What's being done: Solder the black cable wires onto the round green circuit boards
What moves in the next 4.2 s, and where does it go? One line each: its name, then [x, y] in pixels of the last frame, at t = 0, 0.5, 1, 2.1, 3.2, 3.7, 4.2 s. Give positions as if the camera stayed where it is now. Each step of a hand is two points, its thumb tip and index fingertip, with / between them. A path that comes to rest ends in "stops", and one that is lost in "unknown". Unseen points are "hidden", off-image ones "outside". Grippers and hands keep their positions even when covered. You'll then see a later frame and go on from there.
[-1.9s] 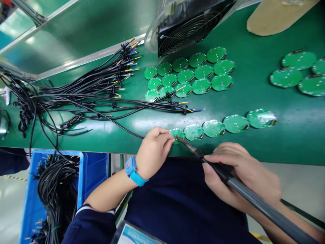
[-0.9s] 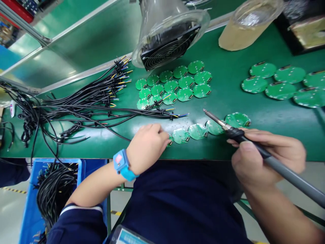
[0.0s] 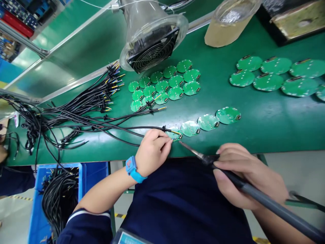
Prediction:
soldering iron: [251, 191] [241, 189] [240, 188] [233, 179] [277, 181] [292, 187] [280, 188]
black cable: [124, 128] [126, 128] [126, 128] [125, 133] [130, 134] stops
black cable: hidden hidden hidden [137, 124] [127, 126] [124, 122] [140, 128]
left hand: [172, 141]/[173, 143] [172, 140]/[173, 141] [173, 140]/[173, 142] [171, 136]/[171, 142] [173, 124]/[171, 123] [168, 112]/[170, 109] [193, 135]/[189, 140]
right hand: [216, 169]/[218, 170] [205, 165]/[205, 164] [206, 164]/[206, 164] [202, 157]/[201, 157] [234, 157]/[238, 156] [244, 161]/[252, 160] [232, 159]/[238, 160]

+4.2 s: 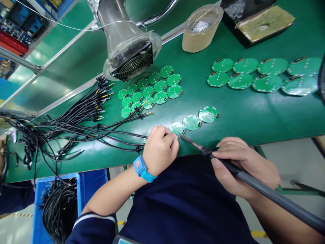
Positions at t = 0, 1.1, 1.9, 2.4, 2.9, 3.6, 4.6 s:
soldering iron: [249, 180] [241, 175] [240, 171] [247, 173] [265, 174] [295, 175] [285, 174]
black cable: [122, 122] [122, 122] [122, 122] [122, 122] [114, 126] [141, 131] [142, 132]
left hand: [178, 136]/[176, 142] [176, 136]/[174, 141] [173, 133]/[173, 139] [171, 131]/[172, 138] [155, 119]/[154, 116] [193, 129]/[193, 132] [189, 127]/[189, 133]
right hand: [211, 157]/[214, 157] [207, 154]/[208, 154] [206, 152]/[205, 149] [211, 152]/[213, 149] unknown

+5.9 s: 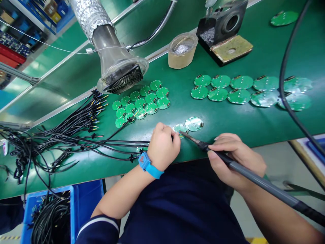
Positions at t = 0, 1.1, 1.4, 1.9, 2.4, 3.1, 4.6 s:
soldering iron: [244, 171] [278, 167] [279, 176] [271, 177] [274, 181] [270, 171] [282, 161]
black cable: [113, 135] [132, 135] [142, 135] stops
left hand: [175, 134]/[175, 139] [181, 125]/[180, 128] [191, 129]/[191, 136] [193, 128]/[191, 136] [192, 128]/[191, 136] [191, 127]/[190, 134] [187, 126]/[185, 132]
right hand: [209, 153]/[210, 151] [240, 148]/[249, 146] [236, 153]/[246, 151] [230, 152]/[237, 151] [233, 153]/[240, 151] [230, 147]/[234, 144] [237, 141]/[242, 137]

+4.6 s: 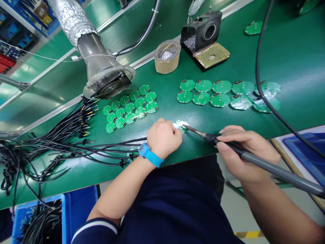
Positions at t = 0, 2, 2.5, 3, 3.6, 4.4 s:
soldering iron: [256, 161] [228, 46] stops
black cable: [131, 140] [106, 155] [106, 155] hidden hidden hidden
bundle of black cables with red leads: hidden hidden hidden [118, 161] [50, 202] [98, 169]
white tie strip: hidden hidden hidden [116, 159] [73, 219] [110, 178]
left hand: [174, 129]/[173, 135] [167, 127]/[154, 107] unknown

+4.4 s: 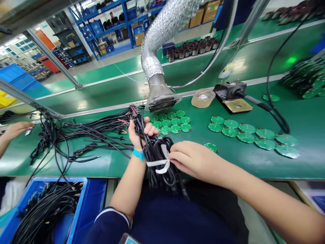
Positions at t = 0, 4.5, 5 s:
bundle of black cables with red leads: [155, 152] outside [124, 124]
white tie strip: [161, 163] [102, 95] [102, 95]
left hand: [130, 117]/[148, 121] [61, 100]/[64, 103] [147, 131]/[150, 117]
right hand: [173, 158]/[171, 159] [209, 160]/[202, 147] [207, 159]/[202, 149]

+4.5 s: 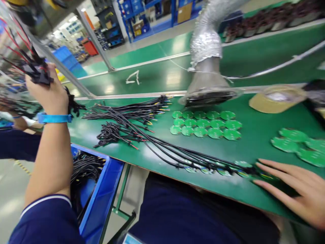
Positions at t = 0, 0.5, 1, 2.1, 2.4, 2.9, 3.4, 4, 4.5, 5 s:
soldering iron: hidden outside outside outside outside outside [282, 183] [269, 179] [267, 179] [264, 181]
round green circuit board: [190, 167] [190, 167] hidden [184, 155] hidden hidden hidden hidden hidden hidden
round green circuit board: [267, 176] [276, 177] [272, 186] [271, 189] [271, 189] [271, 189] hidden hidden hidden hidden
black cable: [170, 155] [170, 155] hidden [161, 162] [172, 173] [172, 173] hidden hidden hidden hidden
black cable: [183, 156] [183, 156] hidden [201, 183] [187, 177] stops
black cable: [196, 156] [196, 156] [197, 165] [203, 195] [198, 183] stops
black cable: [203, 155] [203, 155] [209, 168] [209, 197] stops
bundle of black cables with red leads: [53, 85] [152, 114] [150, 119] stops
left hand: [101, 79]/[102, 83] [177, 127]/[185, 112] [184, 165]/[189, 160] [207, 211]/[202, 172] [194, 150]/[190, 147] [194, 134]/[189, 134] [191, 156]/[188, 159] [191, 155]/[188, 158] stops
right hand: [260, 184]/[255, 165] [259, 182]/[253, 167] [246, 188]/[246, 174] outside outside [263, 180]/[282, 180] [236, 171]/[244, 173] [230, 172]/[237, 171] [234, 174]/[242, 173] [231, 175]/[236, 173]

